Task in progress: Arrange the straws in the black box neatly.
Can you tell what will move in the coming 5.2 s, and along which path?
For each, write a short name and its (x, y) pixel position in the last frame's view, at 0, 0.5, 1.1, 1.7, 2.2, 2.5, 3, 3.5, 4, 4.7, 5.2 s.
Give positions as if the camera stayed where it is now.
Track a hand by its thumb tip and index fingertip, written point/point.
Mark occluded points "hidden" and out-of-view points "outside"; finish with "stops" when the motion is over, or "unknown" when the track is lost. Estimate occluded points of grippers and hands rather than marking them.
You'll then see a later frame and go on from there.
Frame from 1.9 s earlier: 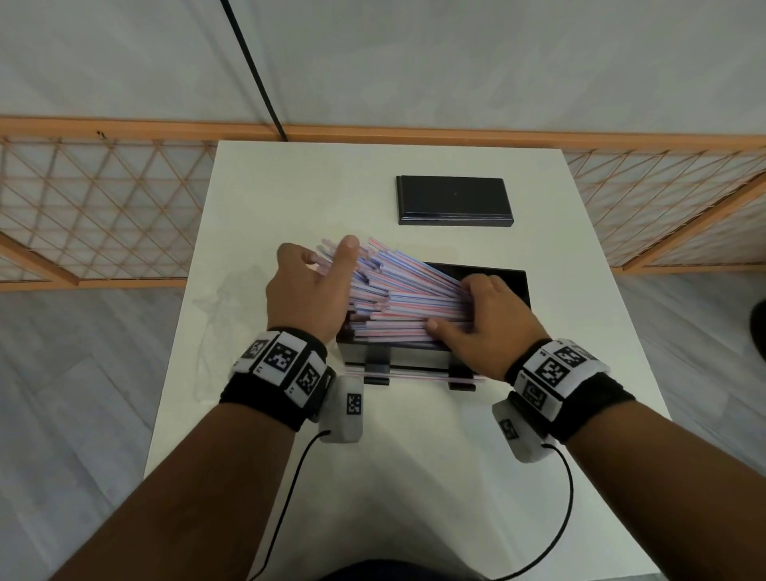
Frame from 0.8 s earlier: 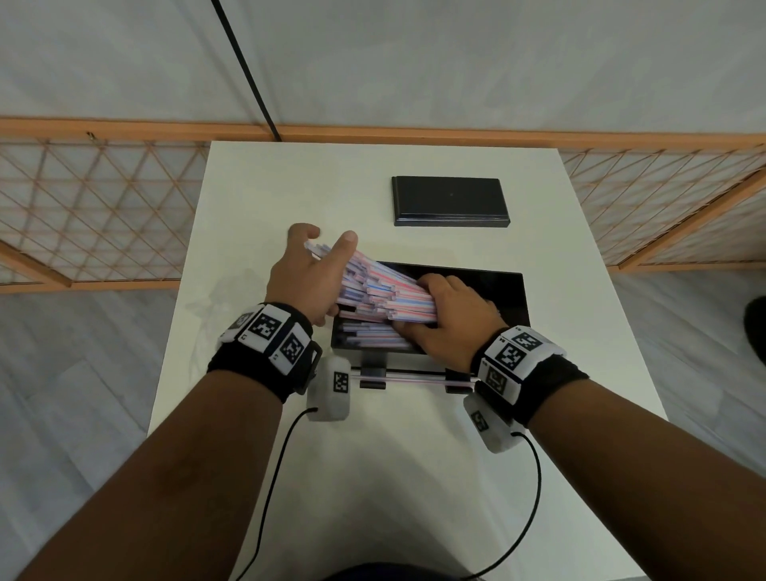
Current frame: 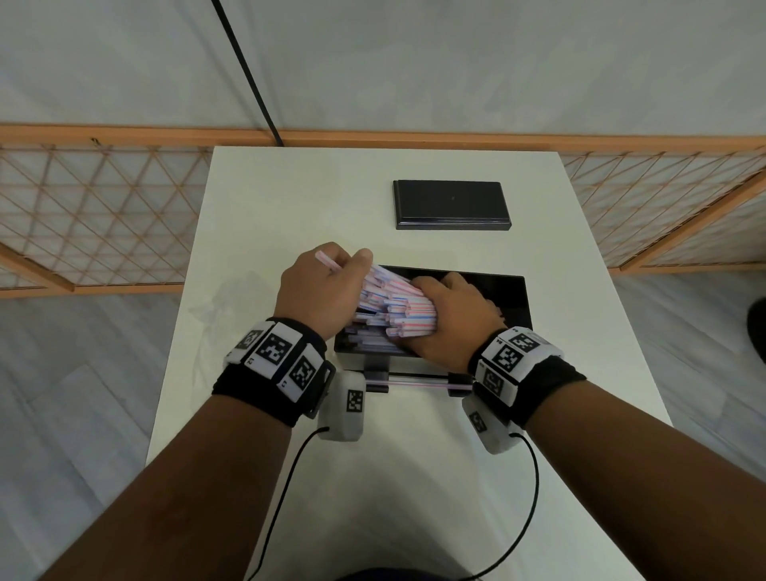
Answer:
bunch of striped straws: (397, 307) (400, 297) (403, 309) (402, 309) (410, 312) (407, 311) (412, 314) (414, 319) (411, 312) (412, 313) (397, 326)
single striped straw: (339, 267) (338, 263) (344, 280) (351, 282) (348, 279) (340, 265) (354, 219) (411, 275) hidden hidden hidden
few striped straws: hidden hidden hidden hidden hidden hidden hidden hidden (360, 272) (350, 210) (388, 218)
left hand: (364, 244)/(355, 277) (356, 230)/(370, 267) (329, 241)/(339, 249) (330, 240)/(323, 240) (329, 251)/(335, 259) (318, 216)/(329, 232) (331, 145)/(346, 161) (401, 252)/(393, 248) (348, 275)/(347, 258) (356, 197)/(356, 180) (359, 136)/(359, 116)
right hand: (387, 332)/(408, 294) (381, 322)/(403, 276) (412, 332)/(433, 288) (400, 325)/(420, 282) (419, 342)/(434, 322) (424, 337)/(441, 321) (447, 290)/(460, 275) (435, 287)/(437, 286) (448, 316)/(452, 307) (426, 299)/(436, 268) (364, 250)/(374, 228)

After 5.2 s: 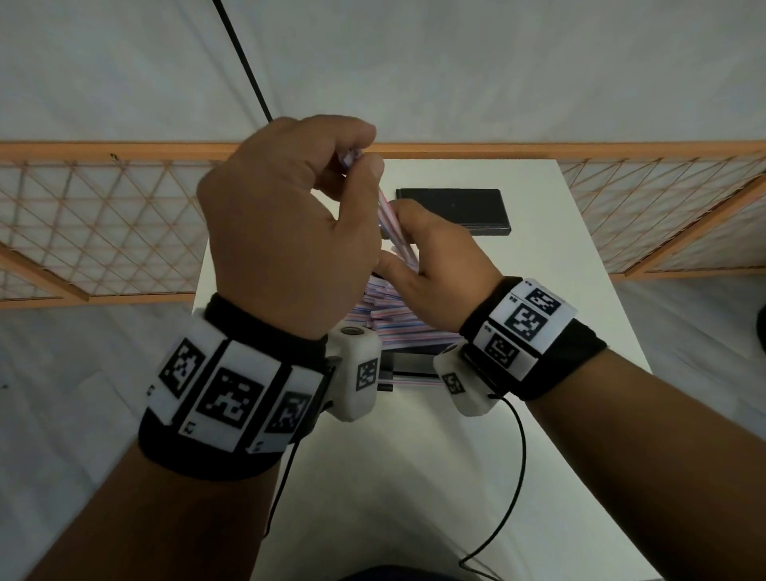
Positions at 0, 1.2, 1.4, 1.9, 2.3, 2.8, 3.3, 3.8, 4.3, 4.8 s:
bunch of striped straws: (399, 321) (409, 310) (408, 310) (409, 311) (425, 316) (425, 316) (425, 316) (425, 316) (424, 307) (419, 307)
pair of pink and blue straws: hidden (367, 274) (382, 261) (382, 224) (431, 281) hidden hidden hidden hidden hidden
single striped straw: (416, 382) (416, 382) (416, 382) (416, 382) (416, 382) (409, 381) (415, 379) (424, 308) hidden hidden
left hand: (361, 143)/(361, 126) (347, 255)/(352, 253) (339, 225)/(344, 222) (338, 170)/(342, 163) (390, 251)/(390, 247) (315, 253)/(340, 255) (307, 256)/(329, 259) (335, 249)/(332, 257) (365, 258)/(334, 240) (336, 263)/(326, 264)
right hand: (367, 249)/(377, 230) (422, 315)/(435, 289) (428, 314)/(438, 288) (443, 303)/(442, 286) (477, 294)/(477, 283) (429, 397)/(431, 394) (443, 398)/(447, 397) (446, 319)/(453, 330) (431, 347)/(454, 343) (441, 327)/(454, 314)

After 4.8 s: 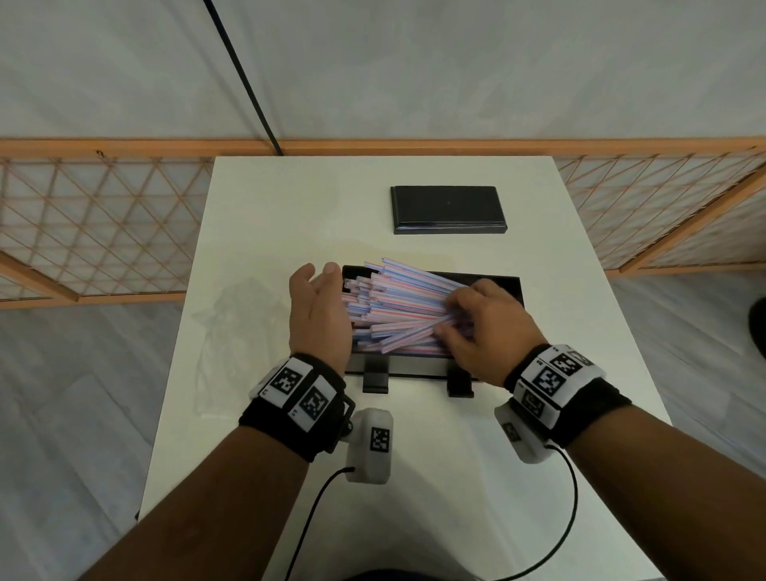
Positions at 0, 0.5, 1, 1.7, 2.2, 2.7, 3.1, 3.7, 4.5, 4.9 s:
left hand: (328, 264)/(318, 265) (324, 259)/(328, 278) (336, 266)/(322, 275) (350, 280)/(347, 298) (353, 290)/(352, 309) (348, 280)/(343, 296) (333, 279)/(343, 293) (332, 269)/(352, 288) (345, 269)/(320, 276) (353, 274)/(325, 278)
right hand: (436, 329)/(449, 315) (415, 350)/(441, 349) (407, 361)/(439, 348) (404, 365)/(428, 326) (407, 373)/(411, 322) (420, 369)/(444, 359) (423, 374)/(444, 342) (411, 345)/(424, 327) (410, 334)/(422, 328) (417, 343)/(440, 340)

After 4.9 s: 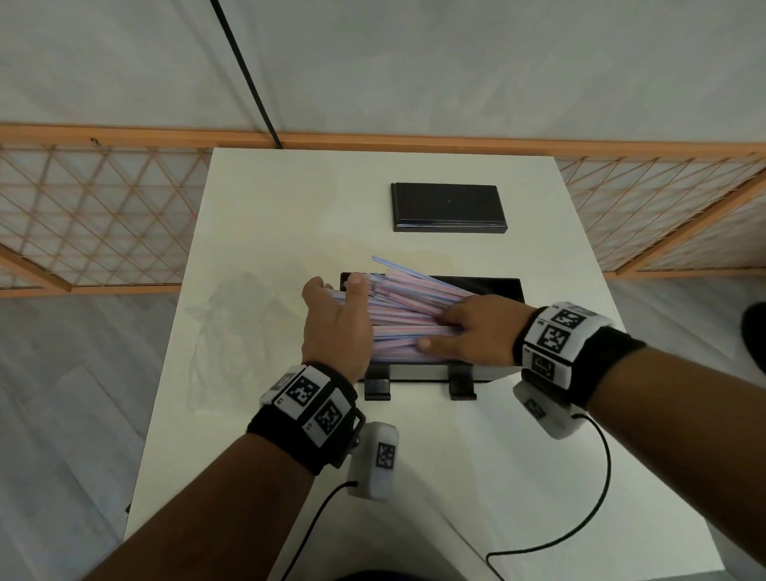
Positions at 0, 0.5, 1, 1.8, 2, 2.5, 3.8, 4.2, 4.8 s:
bunch of striped straws: (413, 316) (409, 313) (413, 311) (408, 319) (411, 324) (416, 328) (421, 328) (413, 329) (412, 344)
open black box: (433, 329) (433, 329) (433, 329) (433, 329) (433, 329) (433, 329) (433, 329) (433, 329) (434, 346)
left hand: (352, 271)/(323, 275) (335, 275)/(337, 293) (336, 274)/(331, 310) (357, 275)/(331, 266) (351, 266)/(312, 259) (378, 280)/(369, 266) (363, 278)/(370, 282) (382, 266)/(377, 268) (419, 350)/(382, 299)
right hand: (416, 343)/(438, 340) (400, 344)/(420, 329) (402, 341)/(413, 313) (376, 345)/(411, 322) (388, 348)/(416, 314) (402, 359)/(432, 310) (420, 365)/(436, 293) (401, 382)/(423, 309) (407, 402)/(415, 341)

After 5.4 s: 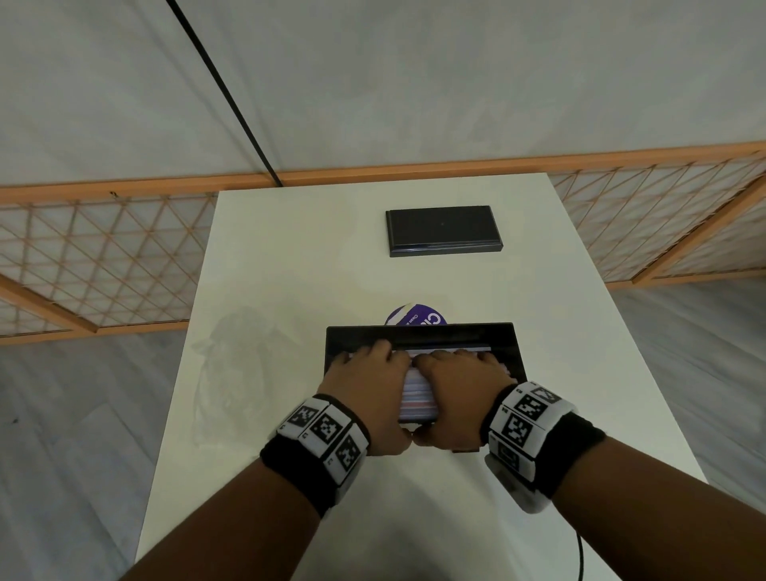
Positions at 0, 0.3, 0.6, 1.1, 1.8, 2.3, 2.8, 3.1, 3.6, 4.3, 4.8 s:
left hand: (413, 432)/(408, 362) (415, 429)/(411, 361) (415, 426)/(411, 363) (413, 427)/(404, 368) (415, 430)/(403, 370) (413, 428)/(400, 373) (413, 429)/(400, 377) (416, 425)/(401, 373) (414, 425)/(400, 375) (413, 426)/(398, 380) (414, 422)/(400, 383)
right hand: (409, 439)/(413, 373) (414, 439)/(417, 375) (414, 439)/(417, 379) (415, 441)/(420, 383) (413, 442)/(422, 387) (413, 441)/(421, 390) (414, 440)/(424, 394) (413, 440)/(427, 393) (417, 439)/(430, 396) stops

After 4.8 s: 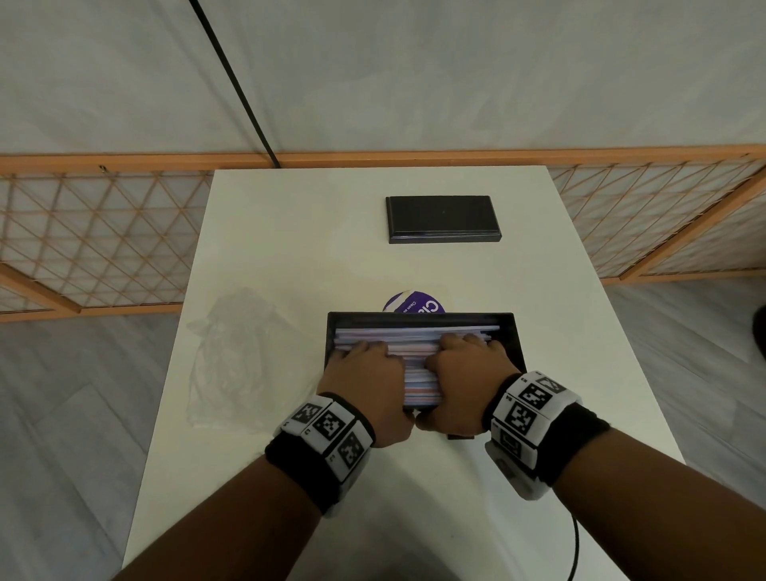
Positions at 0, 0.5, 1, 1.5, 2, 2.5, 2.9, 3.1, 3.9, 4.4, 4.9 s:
left hand: (414, 404)/(400, 366) (412, 405)/(398, 371) (412, 405)/(400, 372) (414, 404)/(402, 373) (407, 409)/(402, 375) (406, 405)/(397, 364) (404, 408)/(400, 371) (407, 416)/(401, 381) (397, 409)/(397, 390) (400, 411)/(395, 388) (393, 409)/(392, 402)
right hand: (415, 420)/(431, 385) (415, 418)/(429, 388) (415, 419)/(425, 387) (416, 419)/(434, 399) (422, 421)/(433, 390) (420, 419)/(434, 393) (429, 420)/(439, 374) (426, 430)/(439, 400) (424, 418)/(432, 383) (426, 430)/(434, 401) (436, 417)/(444, 410)

